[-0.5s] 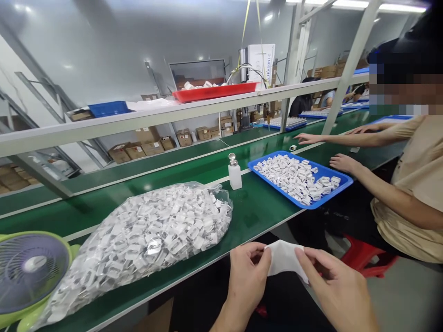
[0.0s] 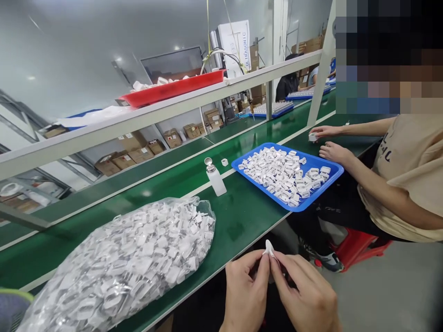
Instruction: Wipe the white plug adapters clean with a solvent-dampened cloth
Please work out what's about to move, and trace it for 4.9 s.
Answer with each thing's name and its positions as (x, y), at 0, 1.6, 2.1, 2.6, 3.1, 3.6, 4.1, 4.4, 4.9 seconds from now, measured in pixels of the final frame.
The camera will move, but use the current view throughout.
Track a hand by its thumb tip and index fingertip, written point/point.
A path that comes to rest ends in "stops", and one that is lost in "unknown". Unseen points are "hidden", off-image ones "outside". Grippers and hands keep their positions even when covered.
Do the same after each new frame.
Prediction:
white wiping cloth: (269, 248) (244, 236) (241, 226) (241, 226) (243, 223) (241, 213) (247, 186) (243, 174) (238, 177)
solvent bottle with metal pump cap: (217, 181) (217, 181) (217, 181) (217, 181) (213, 179) (217, 182) (218, 175) (226, 169) (227, 172)
left hand: (272, 253)/(282, 260) (234, 233)/(235, 231) unknown
right hand: (276, 260)/(271, 256) (240, 225)/(242, 232) (241, 209)/(255, 215) (228, 186)/(233, 186) (250, 219)/(245, 212) (244, 209)/(246, 210) (250, 180)/(248, 181) (245, 166)/(243, 167) (239, 166)/(237, 167)

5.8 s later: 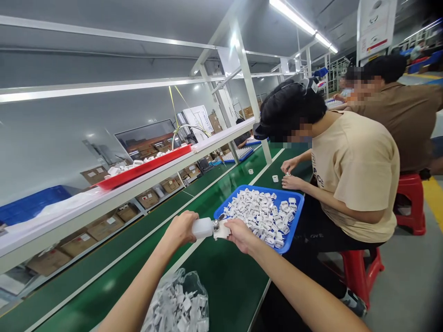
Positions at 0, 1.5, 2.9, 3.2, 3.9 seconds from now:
white wiping cloth: (222, 231) (236, 231) hidden (272, 298) (236, 303)
solvent bottle with metal pump cap: (204, 228) hidden (207, 239) stops
white plug adapter: hidden hidden (228, 293) (238, 305) (237, 309)
right hand: (221, 217)/(219, 218) (238, 221)/(236, 221) unknown

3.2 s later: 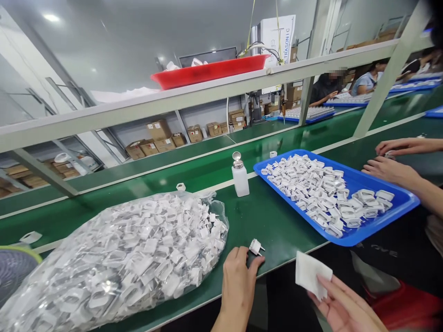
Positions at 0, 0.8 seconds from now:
white wiping cloth: (312, 275) (259, 248)
left hand: (257, 257)/(253, 257) (244, 253)/(257, 244)
right hand: (317, 270)/(314, 263) (262, 264)/(253, 243)

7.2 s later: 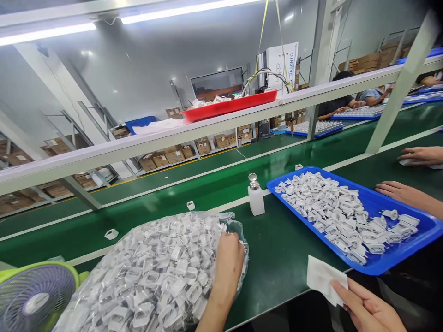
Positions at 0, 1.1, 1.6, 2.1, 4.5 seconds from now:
white wiping cloth: (325, 279) (278, 263) (277, 269) (282, 281) hidden
white plug adapter: hidden (276, 272) (275, 279) (285, 294) (274, 309)
left hand: (234, 242)/(241, 248) (268, 276)/(280, 269) (273, 287)/(281, 277) (291, 313)/(287, 293) (276, 305)/(296, 325)
right hand: (331, 282)/(322, 271) (286, 274)/(272, 260) (282, 278)/(273, 271) (281, 274)/(280, 273) unknown

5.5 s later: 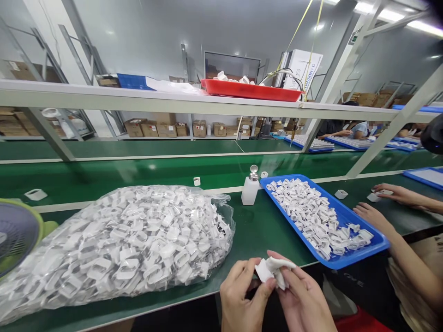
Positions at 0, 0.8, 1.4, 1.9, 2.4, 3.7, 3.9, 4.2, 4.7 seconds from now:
white wiping cloth: (280, 267) (265, 260) (321, 270) (361, 278) (327, 276) (292, 263) (267, 248) (259, 247) (257, 246)
left hand: (271, 277)/(267, 262) (260, 285)/(269, 268) (275, 284)/(264, 264) (327, 241)/(319, 218) (236, 223)/(235, 222) (251, 254)/(265, 244) (249, 257)/(259, 249) (246, 258)/(257, 256) (249, 259)/(258, 255)
right hand: (283, 265)/(272, 253) (281, 286)/(269, 260) unknown

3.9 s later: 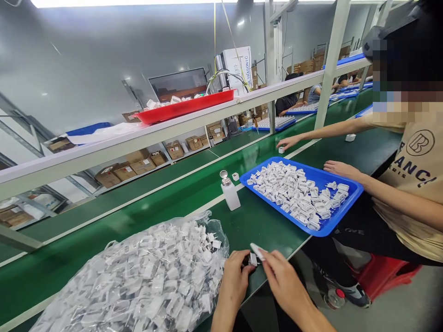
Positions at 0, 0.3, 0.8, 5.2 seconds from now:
white plug adapter: (253, 260) (249, 263) (248, 262) outside
left hand: (247, 267)/(254, 254) (244, 271)/(253, 263) (247, 270)/(253, 262) outside
right hand: (266, 260)/(255, 248) (257, 266)/(244, 254) (254, 261)/(243, 257) unknown

